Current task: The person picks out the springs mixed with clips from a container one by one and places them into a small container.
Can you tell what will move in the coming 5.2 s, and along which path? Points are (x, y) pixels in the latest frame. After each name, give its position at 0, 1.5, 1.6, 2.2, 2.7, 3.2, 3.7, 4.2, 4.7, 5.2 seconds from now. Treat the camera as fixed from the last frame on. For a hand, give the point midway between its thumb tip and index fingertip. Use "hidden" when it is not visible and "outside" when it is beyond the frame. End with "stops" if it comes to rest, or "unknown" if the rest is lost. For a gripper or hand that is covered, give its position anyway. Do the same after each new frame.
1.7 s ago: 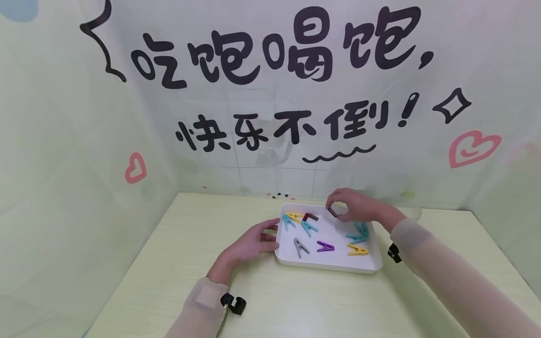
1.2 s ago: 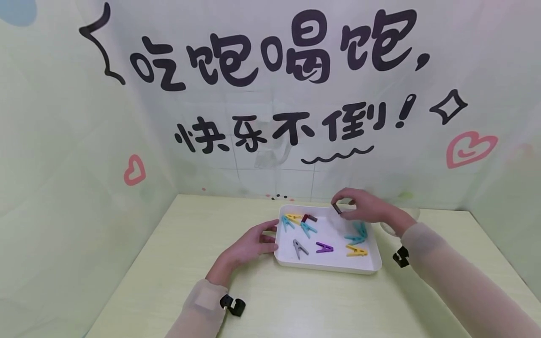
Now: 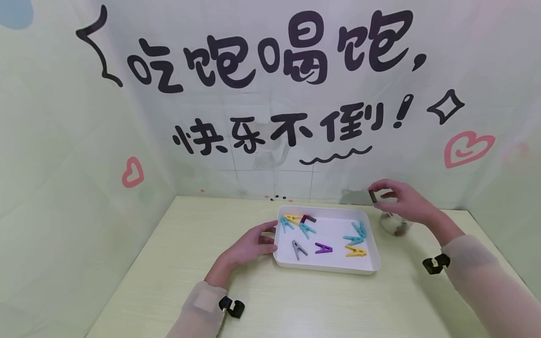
right hand: (363, 198) (383, 198) (379, 199) (356, 200) (333, 203) (313, 210) (305, 220) stops

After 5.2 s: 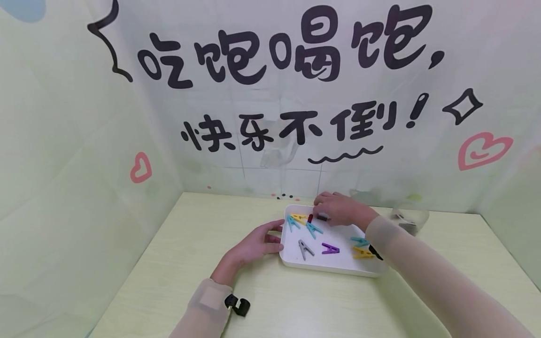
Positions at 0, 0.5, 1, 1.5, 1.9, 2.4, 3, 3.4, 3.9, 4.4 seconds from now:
dark brown spring: (322, 218) (324, 217) (329, 214) (337, 211) (347, 206) (364, 201) (392, 201) (408, 203) (408, 212) hidden
right hand: (311, 221) (315, 222) (320, 218) (328, 213) (338, 208) (355, 203) (382, 204) (397, 206) (402, 206) (399, 199)

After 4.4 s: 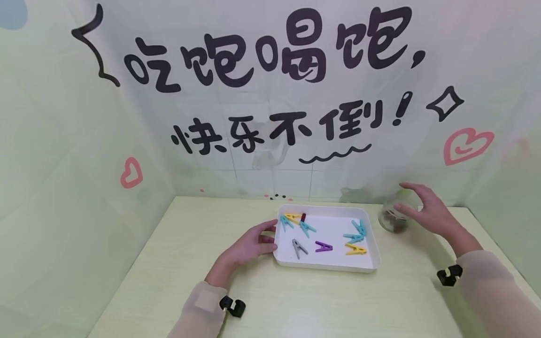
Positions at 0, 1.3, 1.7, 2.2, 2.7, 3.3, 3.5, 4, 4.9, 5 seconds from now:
dark red spring: (303, 217) (303, 217) (303, 217) (303, 217) (304, 216) (311, 219) (311, 216) (319, 209) (339, 200) (341, 200)
right hand: (389, 195) (328, 197) (312, 203) (297, 214) (296, 221) (301, 223) (303, 220) (309, 213) (330, 203) (332, 203)

